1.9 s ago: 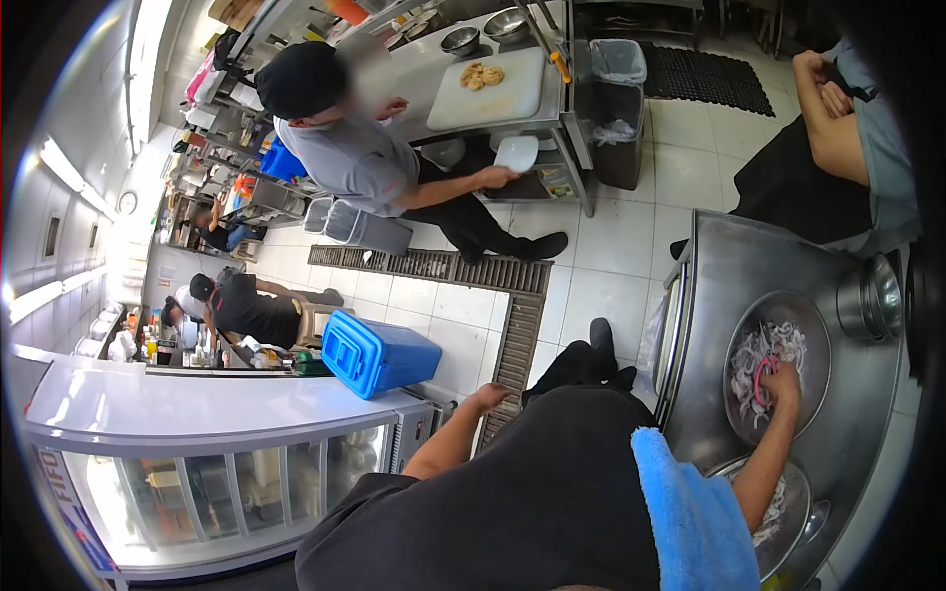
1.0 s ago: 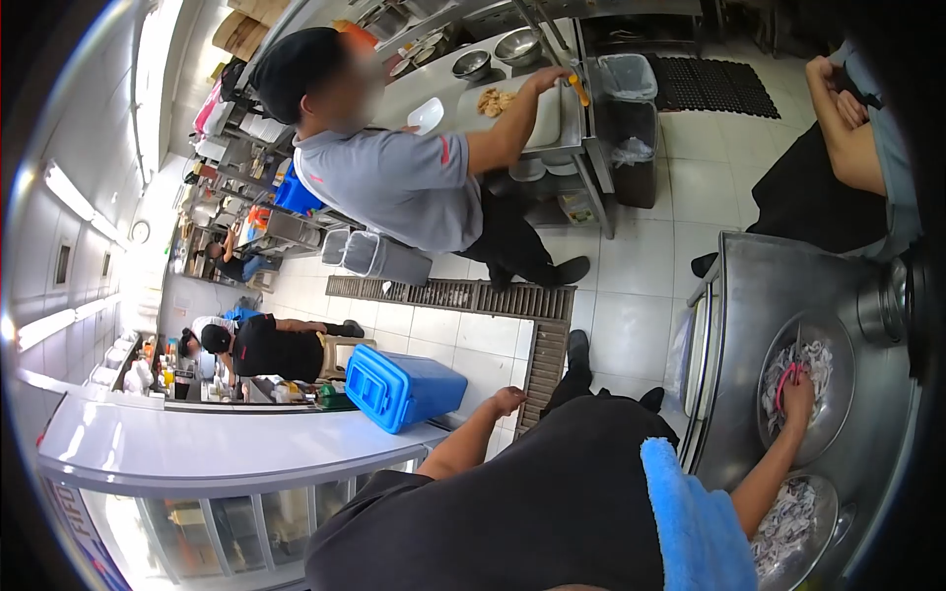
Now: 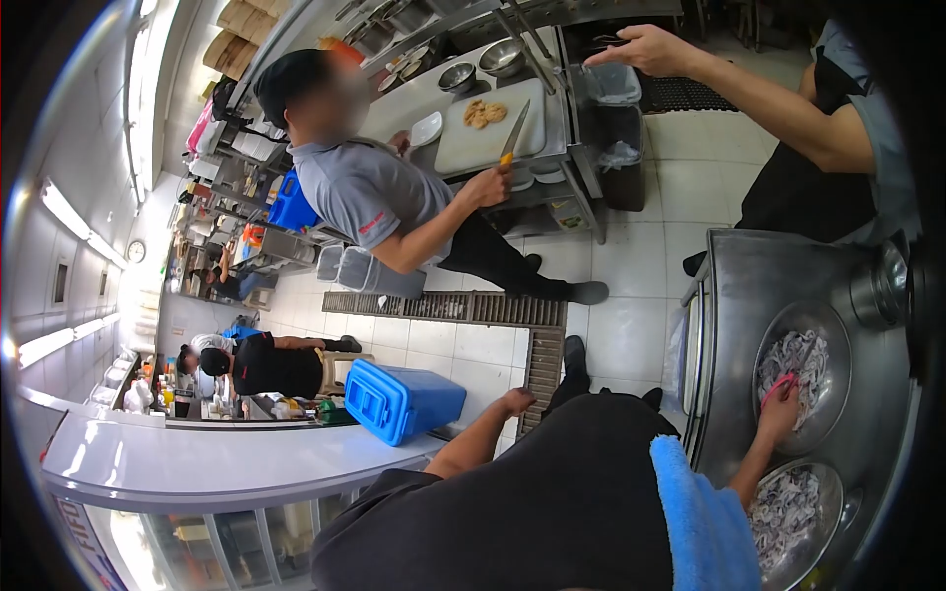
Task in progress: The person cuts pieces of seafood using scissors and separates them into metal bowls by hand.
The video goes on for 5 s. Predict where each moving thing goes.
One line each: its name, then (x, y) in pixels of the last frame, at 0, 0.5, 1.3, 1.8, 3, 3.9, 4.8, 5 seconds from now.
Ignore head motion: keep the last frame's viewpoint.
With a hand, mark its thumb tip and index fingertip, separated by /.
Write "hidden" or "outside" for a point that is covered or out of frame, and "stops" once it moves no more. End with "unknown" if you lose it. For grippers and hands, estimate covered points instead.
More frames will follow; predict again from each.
pink-handled scissors: (788, 380) (780, 380) (767, 387) (763, 389) hidden hidden hidden hidden
left hand: (536, 403)/(538, 394) (541, 405)/(543, 394) (538, 406)/(543, 395) (542, 400)/(546, 393) (547, 376)/(545, 370) (556, 402)/(554, 397) (561, 391)/(557, 386) (589, 364)/(585, 361)
right hand: (784, 382)/(790, 382) (777, 382)/(778, 385) (758, 386)/(764, 385) (755, 388)/(761, 386) unknown

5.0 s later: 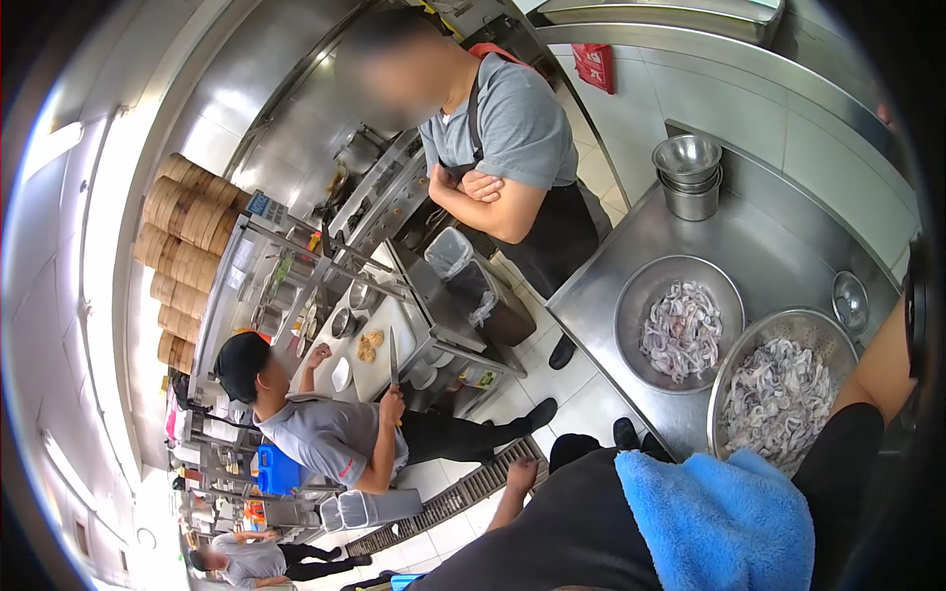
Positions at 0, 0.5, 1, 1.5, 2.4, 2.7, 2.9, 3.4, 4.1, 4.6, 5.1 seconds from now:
left hand: (534, 460)/(533, 461) (536, 487)/(533, 487) (528, 500)/(529, 503) (535, 511)/(531, 513) (540, 507)/(537, 509) (550, 517)/(549, 521) (553, 520)/(552, 524) (547, 516)/(545, 515) (544, 513)/(543, 516) (547, 521)/(546, 520) (537, 507)/(541, 509)

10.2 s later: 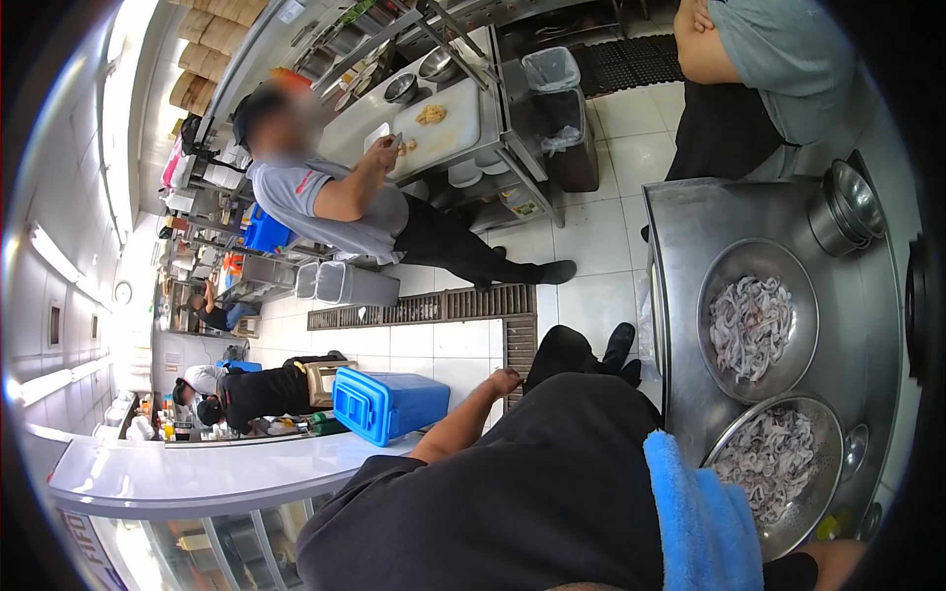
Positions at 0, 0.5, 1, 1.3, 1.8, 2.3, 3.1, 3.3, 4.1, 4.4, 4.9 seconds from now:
pink-handled scissors: hidden hidden hidden hidden (742, 580) (703, 581) (745, 582) (744, 582) (747, 576) (746, 530) (756, 524)
long squid tentacle piece: hidden hidden hidden hidden hidden hidden hidden hidden (795, 475) (808, 481) (839, 498)

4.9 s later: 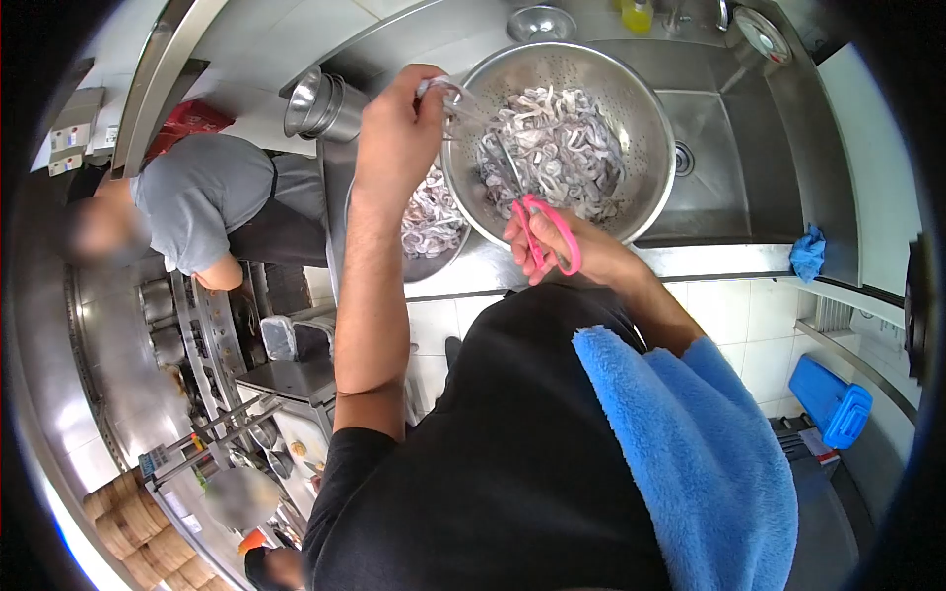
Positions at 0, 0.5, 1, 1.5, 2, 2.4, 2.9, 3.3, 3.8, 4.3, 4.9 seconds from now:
pink-handled scissors: (528, 204) (455, 215) (399, 234) (368, 208) (352, 211) (351, 201) (375, 199) (408, 182) (424, 252) stops
long squid tentacle piece: (451, 95) (379, 134) (326, 156) (322, 212) (341, 193) (351, 185) (373, 193) hidden hidden hidden hidden
left hand: (440, 87)/(438, 79) (366, 120)/(374, 115) (315, 153)/(325, 151) (309, 224)/(316, 210) (319, 205)/(341, 181) (359, 198)/(376, 193) (383, 210)/(397, 211) (406, 223)/(392, 213) (395, 230)/(372, 202) (401, 250)/(386, 203) (403, 255)/(383, 205)
right hand: (532, 212)/(511, 238) (464, 222)/(450, 250) (418, 238)/(405, 271) (388, 210)/(374, 250) (359, 211)/(373, 245) (366, 185)/(371, 236) (388, 174)/(394, 229) (409, 167)/(420, 213) (416, 254)/(449, 285) (426, 275)/(453, 290) (427, 268)/(452, 287)

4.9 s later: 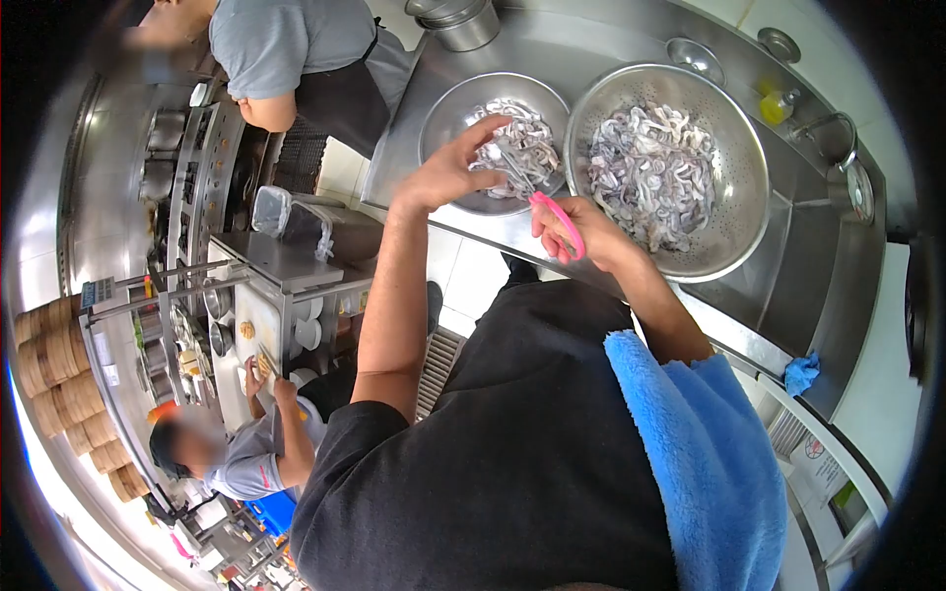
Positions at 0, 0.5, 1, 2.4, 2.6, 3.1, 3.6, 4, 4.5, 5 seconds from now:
pink-handled scissors: (537, 197) (534, 184) (537, 164) (772, 253) (769, 272) (790, 282) (786, 279) (783, 274) (785, 274) (779, 266)
left hand: (504, 179)/(508, 122) (510, 163)/(525, 155) (520, 171)/(531, 170) (616, 167)/(623, 155) (624, 175)/(629, 168) (713, 167)/(705, 159) (663, 132)/(667, 119) (682, 210)/(680, 205) (681, 173)/(671, 168) (641, 150)/(644, 141)
right hand: (533, 206)/(540, 236) (541, 182)/(537, 228) (542, 161)/(536, 208) (774, 249)/(744, 267) (772, 271)/(741, 286) (790, 279)/(760, 291) (787, 276)/(757, 289) (785, 274)/(755, 288) (786, 274)/(756, 288) (778, 263)/(751, 280)

